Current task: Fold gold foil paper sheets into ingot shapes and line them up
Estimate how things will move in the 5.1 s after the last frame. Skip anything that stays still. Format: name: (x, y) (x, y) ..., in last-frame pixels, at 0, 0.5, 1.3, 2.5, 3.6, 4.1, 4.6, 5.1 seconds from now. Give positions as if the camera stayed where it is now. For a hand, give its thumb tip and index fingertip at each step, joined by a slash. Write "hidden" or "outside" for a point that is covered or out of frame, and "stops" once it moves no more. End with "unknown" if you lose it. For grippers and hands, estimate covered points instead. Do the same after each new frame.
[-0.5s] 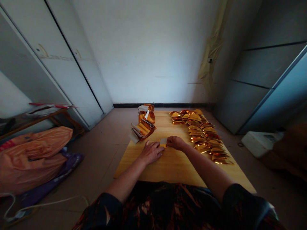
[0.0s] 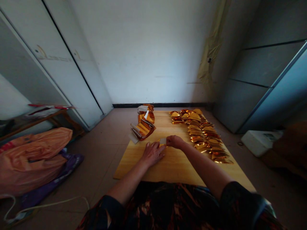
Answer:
left hand: (163, 154)/(166, 147) (164, 155)/(165, 148) (161, 152)/(162, 150) (161, 148)/(163, 148) (162, 149)/(164, 149) (162, 149)/(165, 147) (163, 148)/(166, 147) (165, 147)/(165, 143)

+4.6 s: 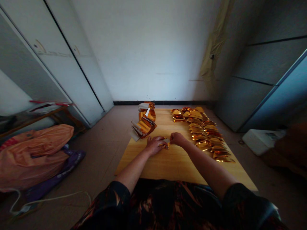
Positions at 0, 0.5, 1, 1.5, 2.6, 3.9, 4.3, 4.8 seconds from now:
left hand: (164, 146)/(167, 145) (166, 145)/(167, 141) (167, 145)/(165, 139) (166, 145)/(165, 139) (166, 146)/(164, 144) (162, 145)/(164, 143) (161, 146)/(164, 143) (160, 141)/(165, 138)

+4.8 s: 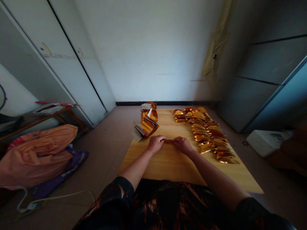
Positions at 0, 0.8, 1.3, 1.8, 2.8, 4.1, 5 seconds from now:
left hand: (163, 141)/(167, 139) (162, 138)/(166, 132) (162, 138)/(167, 134) (166, 142)/(169, 140) (165, 140)/(166, 137) (167, 139)/(171, 138) (166, 139)/(170, 138)
right hand: (175, 142)/(173, 143) (175, 141)/(174, 139) (175, 140)/(175, 141) (175, 140)/(174, 141) (176, 141)/(175, 140) (176, 138)/(176, 138) (177, 138)/(176, 137)

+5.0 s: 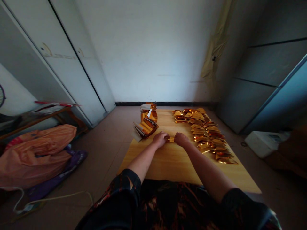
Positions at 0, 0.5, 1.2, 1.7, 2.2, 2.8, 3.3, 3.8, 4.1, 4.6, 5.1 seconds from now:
right hand: (176, 138)/(176, 137) (176, 140)/(176, 138) (175, 139)/(176, 138) (176, 140)/(176, 138) (176, 139)/(176, 139) (175, 140)/(173, 142) (168, 142)/(173, 139) unknown

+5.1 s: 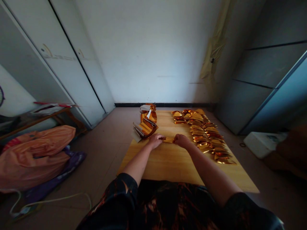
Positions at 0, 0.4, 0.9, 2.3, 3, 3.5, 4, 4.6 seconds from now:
gold foil paper sheet: (168, 139) (169, 140) (170, 138) (167, 121) (160, 112) stops
gold foil paper sheet: hidden hidden hidden hidden (145, 126) (145, 125) (144, 124) (156, 116)
left hand: (161, 141)/(166, 138) (163, 142)/(165, 138) (165, 137)/(167, 137) (153, 127)/(152, 128) (150, 132)/(150, 134) (151, 129)/(152, 132) (151, 127)/(151, 129) (151, 117)/(150, 115)
right hand: (176, 142)/(175, 141) (175, 144)/(175, 142) (172, 140)/(173, 139) (170, 117)/(170, 118) (167, 129)/(166, 129) (168, 130)/(167, 131) (169, 131)/(167, 132) (168, 127)/(166, 124)

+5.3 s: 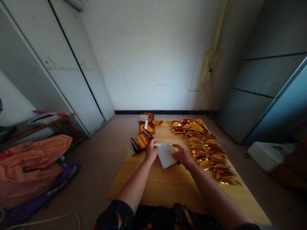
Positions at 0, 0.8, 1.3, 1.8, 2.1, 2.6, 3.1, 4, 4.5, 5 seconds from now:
left hand: (157, 147)/(158, 140) (166, 160)/(169, 159) (165, 153)/(164, 145) (165, 154)/(165, 148) (166, 154)/(164, 152) (166, 155)/(164, 152) (166, 154)/(163, 152) (166, 153)/(167, 151) (168, 156)/(166, 150) (165, 155)/(165, 149)
right hand: (173, 154)/(171, 147) (179, 167)/(176, 157) (174, 149)/(174, 150) (173, 150)/(174, 146) (173, 149)/(173, 147) (177, 150)/(176, 147) (175, 149)/(175, 148) (175, 148)/(176, 149) (171, 155)/(175, 149) (179, 153)/(177, 151)

